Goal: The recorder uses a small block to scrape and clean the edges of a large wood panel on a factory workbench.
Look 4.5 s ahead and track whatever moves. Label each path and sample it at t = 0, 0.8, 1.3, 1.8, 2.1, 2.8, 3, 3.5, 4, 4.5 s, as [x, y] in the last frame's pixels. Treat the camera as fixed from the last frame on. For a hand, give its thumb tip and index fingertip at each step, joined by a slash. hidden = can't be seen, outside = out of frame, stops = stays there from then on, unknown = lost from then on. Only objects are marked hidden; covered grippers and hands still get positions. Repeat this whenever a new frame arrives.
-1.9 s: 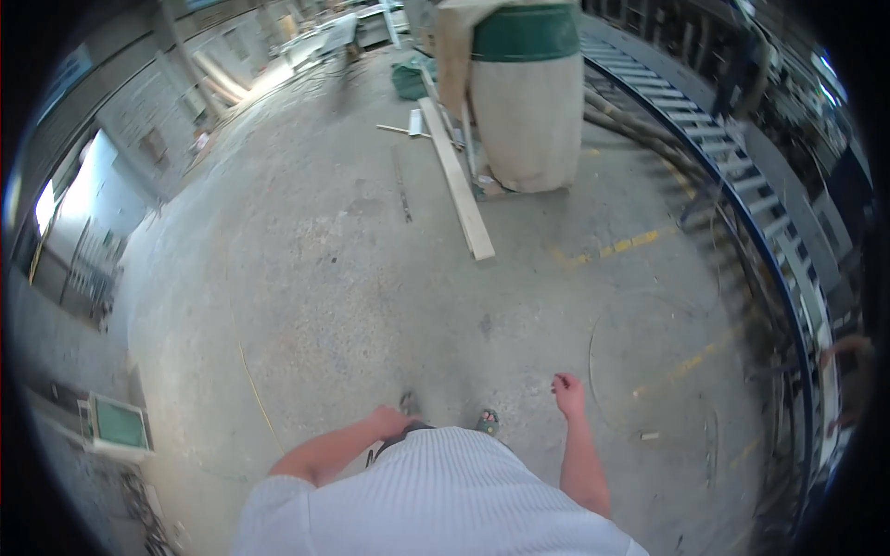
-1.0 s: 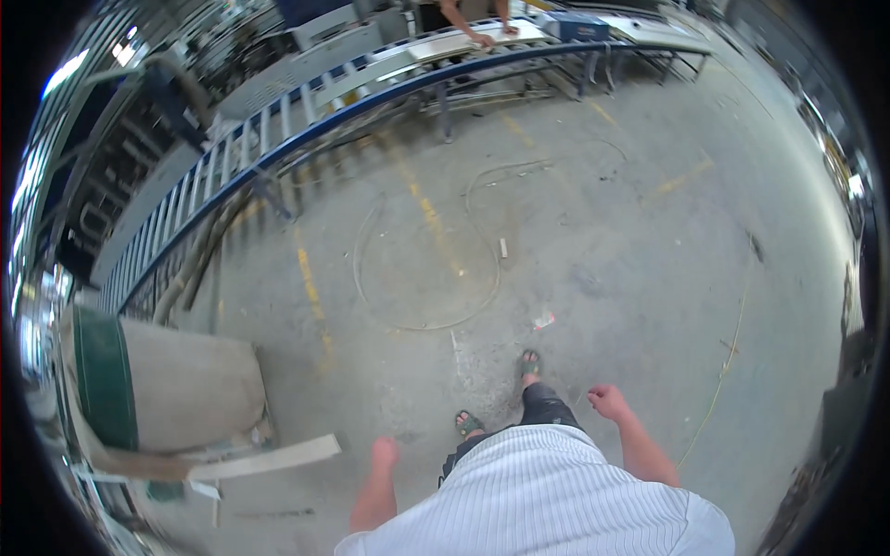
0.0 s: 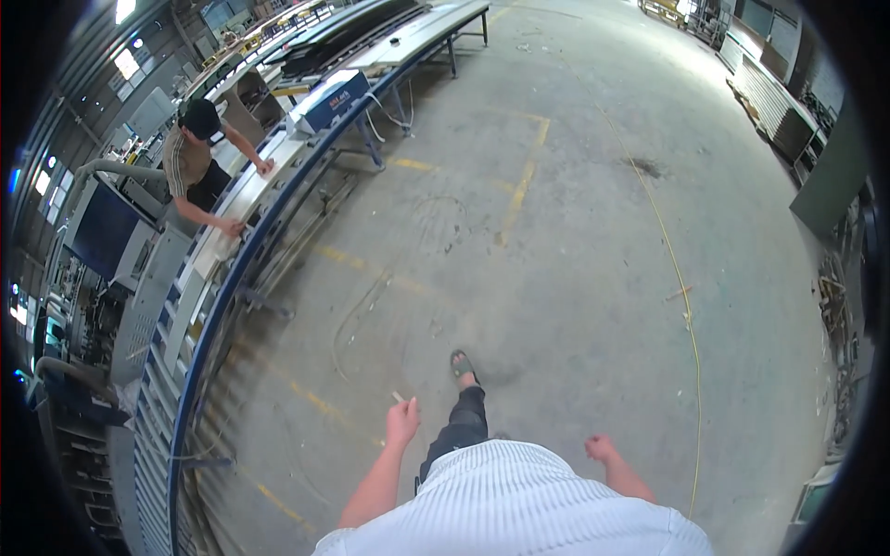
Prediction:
left hand: [418, 402]/[415, 404] [490, 57]/[491, 37] [551, 15]/[557, 1] [526, 14]/[527, 9] [558, 36]/[562, 41] [499, 58]/[493, 62] [521, 35]/[515, 38] [528, 27]/[523, 30] [532, 13]/[529, 14] outside/[549, 1]
right hand: [587, 442]/[587, 443] [553, 287]/[555, 293] [567, 143]/[568, 146] [571, 174]/[573, 182] [568, 124]/[568, 129] [599, 55]/[600, 58] [577, 45]/[579, 48] [586, 42]/[587, 45] [579, 15]/[580, 18] [588, 33]/[588, 35]

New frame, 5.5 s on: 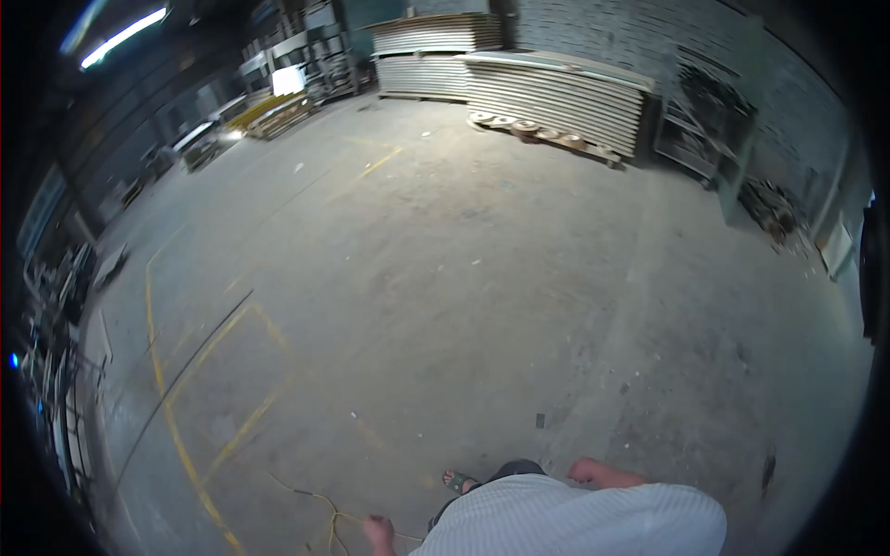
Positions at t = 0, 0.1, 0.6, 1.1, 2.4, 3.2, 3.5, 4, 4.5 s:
left hand: [385, 518]/[379, 517] [359, 494]/[354, 492] [297, 434]/[294, 433] [277, 351]/[278, 354] [263, 189]/[263, 191] [283, 137]/[282, 138] [286, 131]/[284, 132] [301, 108]/[301, 108] [307, 104]/[307, 105]
right hand: [568, 478]/[573, 479] [543, 455]/[548, 456] [430, 341]/[435, 341] [341, 241]/[343, 242] [322, 139]/[323, 140] [331, 113]/[333, 114] [331, 105]/[332, 106] [337, 108]/[337, 110] [343, 86]/[344, 87]

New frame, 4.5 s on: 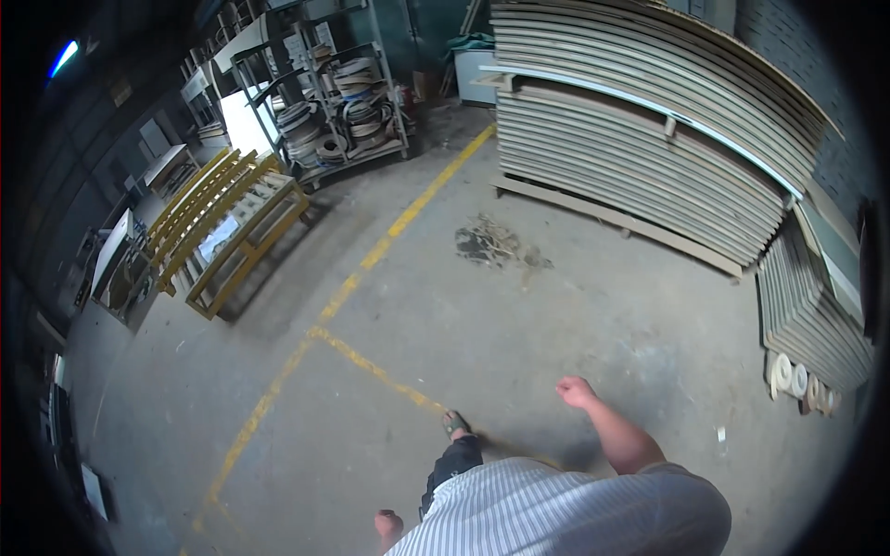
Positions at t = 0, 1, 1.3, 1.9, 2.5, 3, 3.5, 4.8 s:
white cabinet door: [476, 76] [476, 76] [476, 76] [476, 76] [476, 76] [476, 76] [475, 77] [435, 82]
left hand: [390, 514]/[390, 512] [365, 221]/[360, 230] [369, 158]/[363, 166] [400, 125]/[396, 130] [427, 54]/[428, 55] [456, 7]/[458, 7] [466, 19]/[466, 19] [440, 56]/[437, 59]
right hand: [558, 390]/[558, 390] [449, 147]/[452, 150] [457, 152]/[459, 156] [440, 86]/[441, 88] [467, 70]/[469, 72] [482, 53]/[487, 54] [486, 53]/[490, 52] [460, 70]/[460, 70]

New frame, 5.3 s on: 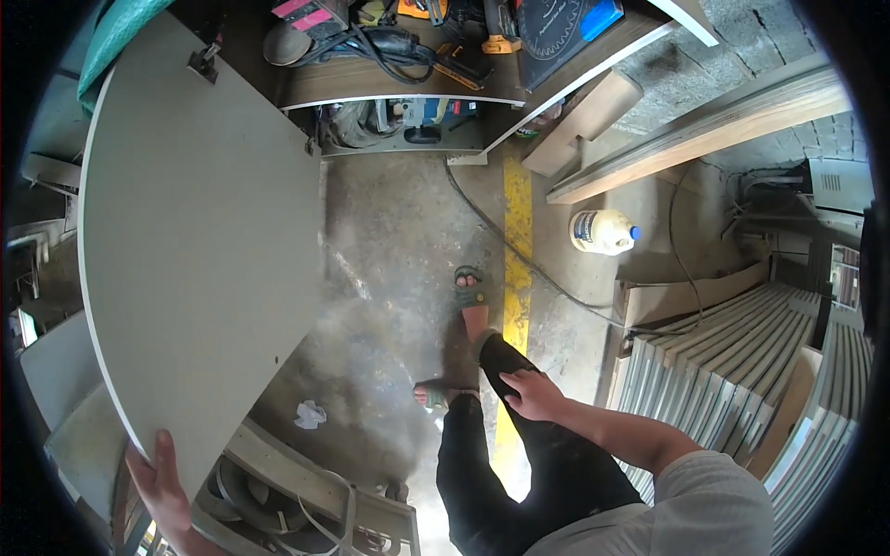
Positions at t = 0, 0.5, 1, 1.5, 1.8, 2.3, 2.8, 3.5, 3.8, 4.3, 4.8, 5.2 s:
white cabinet door: [197, 243] [200, 244] [200, 252] [212, 259] [213, 257] [207, 270] [200, 276] [194, 274] [194, 276] [193, 274] [190, 275] [199, 281]
caulking gun with Apollo sealant tube: hidden hidden hidden hidden hidden hidden [417, 63] [401, 64] [399, 68] [414, 53] [400, 68] hidden
left hand: [155, 433]/[151, 419] [155, 434]/[156, 419] [147, 426]/[154, 415] [158, 433]/[160, 414] [155, 430]/[160, 414] [180, 437]/[180, 427] [176, 441]/[176, 434] [179, 445]/[175, 433] [174, 439]/[177, 437] [173, 437]/[169, 435] [175, 439]/[181, 441] [182, 442]/[184, 438]
right hand: [509, 396]/[502, 377] [514, 406]/[512, 387] [517, 403]/[515, 387] [508, 379]/[501, 360] [438, 137]/[437, 93] outside [432, 73]/[407, 48] [411, 66]/[391, 51] [411, 68]/[399, 41] [480, 50]/[491, 19] [404, 66]/[386, 38] outside

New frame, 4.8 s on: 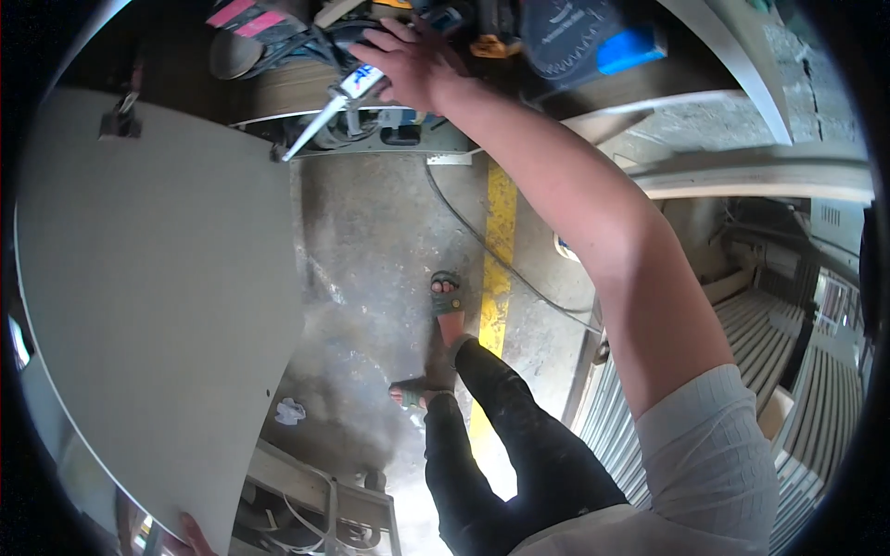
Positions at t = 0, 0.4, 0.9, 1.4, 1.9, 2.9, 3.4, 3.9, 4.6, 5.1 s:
white cabinet door: [160, 299] [159, 309] [163, 313] [163, 314] [166, 321] [276, 491] outside outside hidden [787, 336]
left hand: [182, 512]/[184, 503] [188, 514]/[186, 501] [214, 521]/[207, 503] [206, 520]/[197, 501] [206, 520]/[198, 501] [219, 502]/[190, 470] [303, 495]/[266, 468] [414, 429]/[339, 420] [724, 24]/[577, 99] outside/[575, 40]
right hand: [376, 73]/[355, 39] outside outside [444, 71]/[444, 34] [421, 60]/[416, 17] [492, 458]/[495, 443] [556, 467]/[560, 453] [619, 451]/[621, 435] [606, 476]/[608, 459] [563, 520]/[563, 510]

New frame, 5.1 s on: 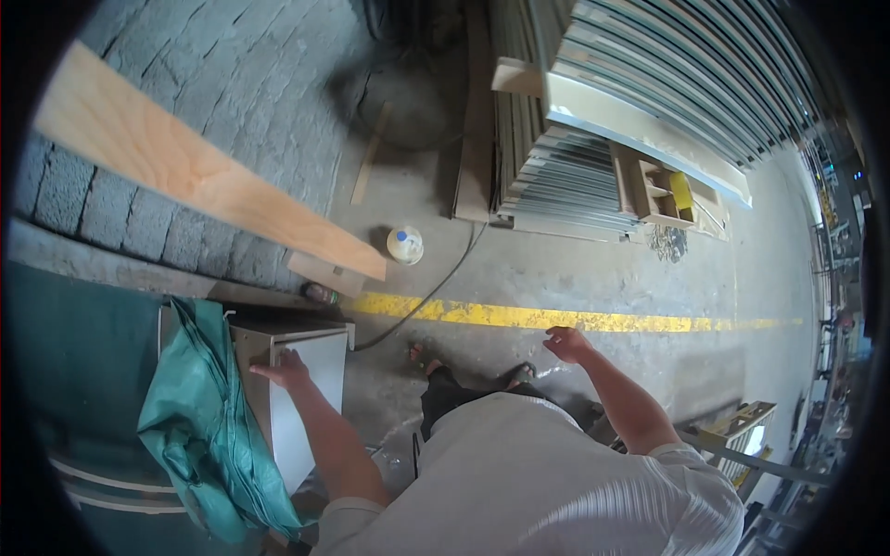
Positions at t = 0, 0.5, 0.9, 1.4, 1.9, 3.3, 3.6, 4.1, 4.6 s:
white cabinet door: [306, 400] [396, 389] [396, 389] [396, 389] [396, 389] hidden hidden hidden hidden
left hand: [250, 368]/[276, 360] [450, 372]/[445, 370] [578, 279]/[561, 264] [712, 307]/[706, 297] [679, 308]/[664, 304] [748, 227]/[746, 229] [750, 201]/[746, 200] [764, 169]/[759, 167] [754, 152]/[752, 152]
right hand: [546, 343]/[550, 334] [630, 391]/[631, 386] [665, 380]/[664, 379] [661, 384]/[656, 386] [735, 334]/[732, 335] [772, 270]/[769, 272] [769, 265]/[767, 269] [772, 231]/[769, 236] [785, 180]/[783, 182]

